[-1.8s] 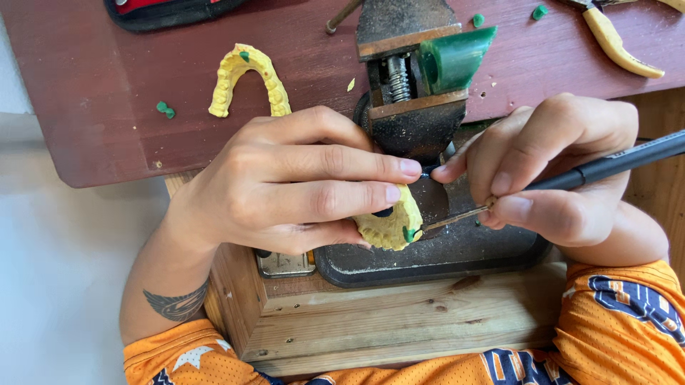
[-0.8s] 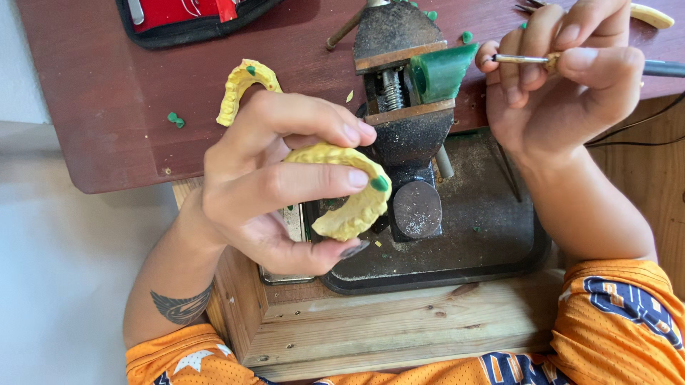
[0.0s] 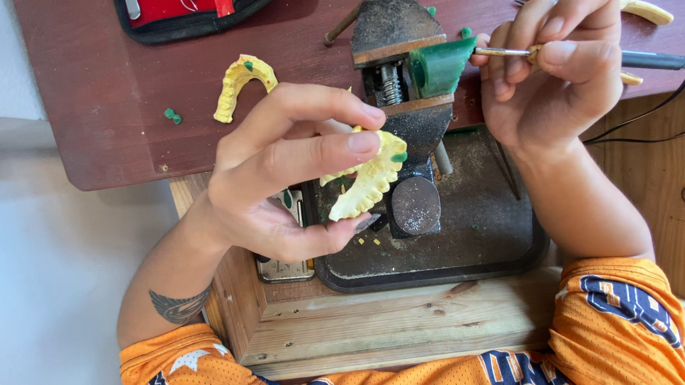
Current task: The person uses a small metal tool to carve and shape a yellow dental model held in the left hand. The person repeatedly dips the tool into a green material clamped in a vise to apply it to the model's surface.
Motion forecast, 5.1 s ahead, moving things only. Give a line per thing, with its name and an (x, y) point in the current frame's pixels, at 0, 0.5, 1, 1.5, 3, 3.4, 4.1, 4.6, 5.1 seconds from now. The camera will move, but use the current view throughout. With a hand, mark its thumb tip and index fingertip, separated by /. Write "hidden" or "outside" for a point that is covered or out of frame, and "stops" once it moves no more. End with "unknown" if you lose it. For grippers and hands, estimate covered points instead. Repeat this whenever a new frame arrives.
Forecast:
yellow dental model: (371, 174) (374, 180) (388, 199) (394, 207) (387, 205) stops
electric wax pen with metal tip: (589, 57) (588, 56) (590, 56) (592, 55) (549, 186) (542, 178) (543, 180) (542, 178) (545, 173)
left hand: (366, 198)/(364, 144) (364, 222)/(332, 106) (379, 244)/(365, 165) (380, 278)/(363, 179) (362, 239)/(387, 176) (359, 236)/(386, 175) (354, 233)/(386, 176) (355, 229)/(387, 177) (354, 227)/(389, 178)
right hand: (544, 55)/(554, 38) (545, 57)/(552, 42) (546, 56)/(556, 39) (543, 55)/(553, 38) (511, 200)/(514, 185) (511, 191)/(510, 176) (503, 196)/(511, 180) (509, 192)/(513, 177) (514, 183)/(518, 170)

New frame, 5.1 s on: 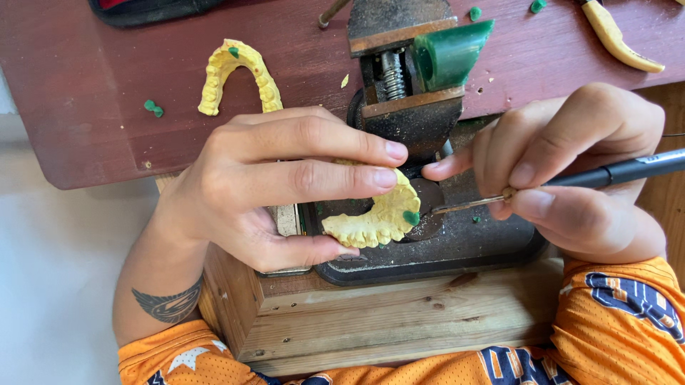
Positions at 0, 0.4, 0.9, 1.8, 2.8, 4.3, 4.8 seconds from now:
electric wax pen with metal tip: (565, 183) (564, 184) (565, 185) (564, 179) (567, 178) (603, 47) (603, 46)
left hand: (349, 240)/(388, 186) (351, 243)/(387, 185) (349, 241)/(388, 186) (352, 239)/(385, 186) (351, 239)/(383, 187) (372, 265)/(390, 189) (376, 254)/(392, 188)
right hand: (530, 193)/(534, 178) (527, 199)/(529, 180) (525, 200)/(529, 185) (524, 191)/(528, 176) (520, 187)/(536, 171) (564, 42)/(571, 34) (562, 39)/(566, 32)

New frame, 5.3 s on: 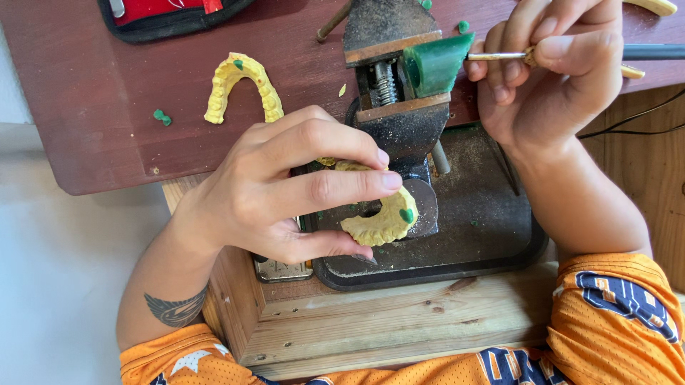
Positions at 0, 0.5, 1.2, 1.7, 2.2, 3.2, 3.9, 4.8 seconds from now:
electric wax pen with metal tip: (580, 53) (580, 52) (552, 190) (536, 187) (537, 187) (544, 174) (538, 155) (540, 148)
right hand: (544, 46)/(548, 40) (544, 46)/(548, 39) (520, 204)/(528, 183) (507, 199)/(512, 178) (505, 201)/(512, 180) (493, 192)/(513, 166) (491, 174)/(500, 153) (492, 170)/(503, 151)

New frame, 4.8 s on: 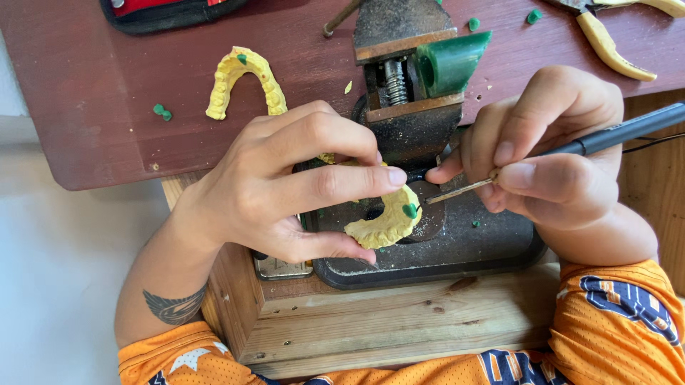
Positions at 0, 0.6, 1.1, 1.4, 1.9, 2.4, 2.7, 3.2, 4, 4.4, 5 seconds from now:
electric wax pen with metal tip: (557, 153) (556, 152) (556, 158) (560, 158) (557, 172) (557, 151) (556, 145) (554, 132) (555, 129) (556, 132) (572, 136)
left hand: (380, 256)/(394, 180) (377, 256)/(395, 179) (378, 259)/(396, 180) (376, 259)/(397, 181) (374, 256)/(396, 180) (376, 258)/(397, 181) (378, 259)/(396, 180) (378, 258)/(395, 179) (380, 260)/(396, 180) (379, 260)/(397, 181) (376, 224)/(396, 201)
right hand: (505, 174)/(517, 155) (503, 177)/(511, 156) (503, 182)/(511, 161) (506, 181)/(517, 159) (499, 192)/(519, 174) (504, 182)/(508, 158) (498, 177)/(504, 153) (501, 165)/(500, 143) (495, 166)/(497, 144) (495, 171)/(498, 149) (521, 177)/(516, 152)

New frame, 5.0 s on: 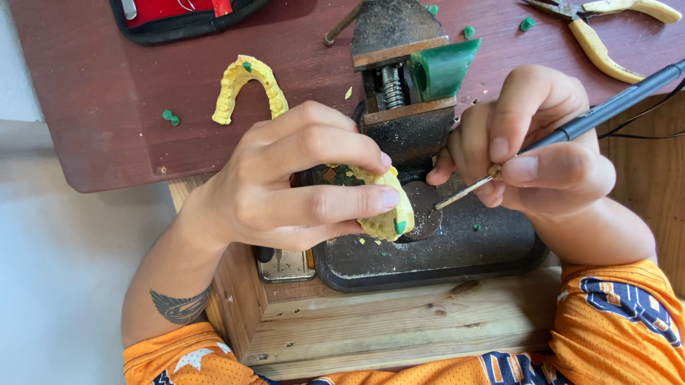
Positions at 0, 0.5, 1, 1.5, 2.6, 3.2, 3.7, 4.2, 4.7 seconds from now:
yellow dental model: (390, 214) (377, 219) (367, 211) (363, 208) (358, 138) (378, 146) (368, 122) (372, 126) (384, 198)
electric wax pen with metal tip: (559, 136) (572, 123) (590, 60) (584, 56) (586, 55) (593, 54) stops
left hand: (373, 221)/(391, 198) (358, 237)/(367, 215) (350, 220)/(355, 209) (356, 213)/(346, 213) (329, 194)/(366, 122) (385, 199)/(374, 193) (383, 184)/(372, 153) (350, 147)/(368, 160) (370, 241)/(373, 196)
right hand: (512, 176)/(506, 152) (546, 150)/(535, 130) (573, 61)/(559, 52) (557, 60)/(550, 53) (558, 55)/(554, 43) (556, 54)/(553, 42) stops

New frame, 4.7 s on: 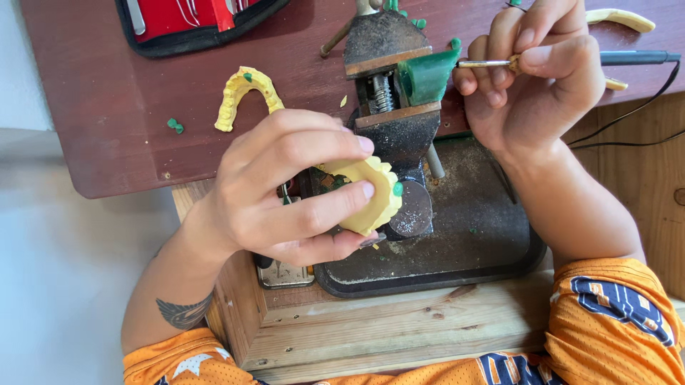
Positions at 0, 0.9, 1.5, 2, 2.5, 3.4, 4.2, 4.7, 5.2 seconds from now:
electric wax pen with metal tip: (567, 60) (567, 60) (566, 59) (578, 73) (522, 191) (513, 189) (513, 195) stops
left hand: (363, 235)/(365, 193) (370, 238)/(369, 195) (373, 235)/(368, 194) (370, 235)/(365, 193) (348, 226)/(366, 199) (355, 214)/(360, 201) (365, 199)/(364, 197) stops
right hand: (531, 59)/(531, 48) (529, 55)/(531, 46) (528, 52)/(531, 46) (544, 67)/(547, 57) (484, 206)/(490, 193) (480, 205)/(484, 190) (483, 210)/(487, 191) stops

